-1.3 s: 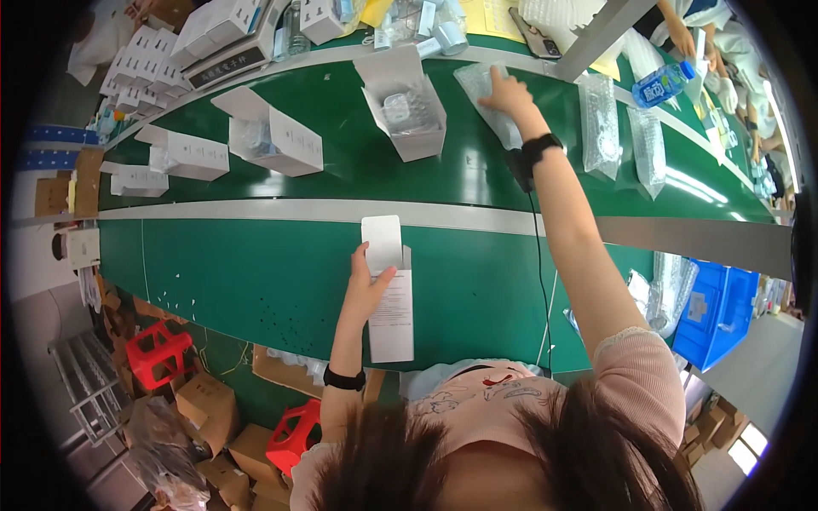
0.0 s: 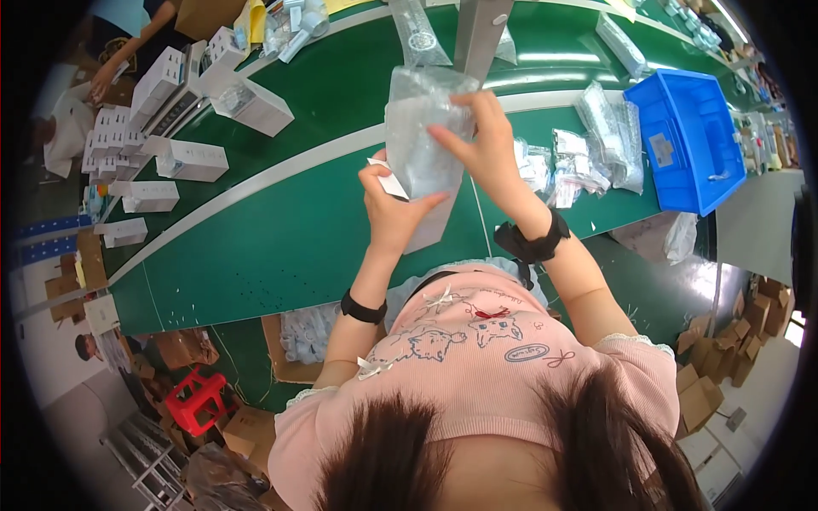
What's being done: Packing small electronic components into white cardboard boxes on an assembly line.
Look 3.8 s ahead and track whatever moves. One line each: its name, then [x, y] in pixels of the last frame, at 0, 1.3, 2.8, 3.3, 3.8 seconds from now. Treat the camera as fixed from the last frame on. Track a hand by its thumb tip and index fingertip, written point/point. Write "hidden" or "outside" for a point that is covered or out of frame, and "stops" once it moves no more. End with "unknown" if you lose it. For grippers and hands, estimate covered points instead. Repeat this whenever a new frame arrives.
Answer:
white cardboard box: [428, 220] [375, 194] [202, 126] stops
bubble-wrapped device: [426, 128] [363, 186] hidden hidden hidden
bubble-wrapped device: [505, 46] [505, 46] [396, 26] [453, 154] [634, 127]
bubble-wrapped device: [417, 32] [417, 32] [417, 32] [314, 39] [581, 111]
left hand: [445, 193]/[390, 168] [356, 200]/[343, 206] [224, 79]/[203, 72] [322, 56]/[308, 47] [563, 124]/[552, 108]
right hand: [439, 132]/[444, 94] [485, 167]/[490, 159] [383, 45]/[396, 20] [488, 176]/[482, 138] [655, 152]/[659, 131]

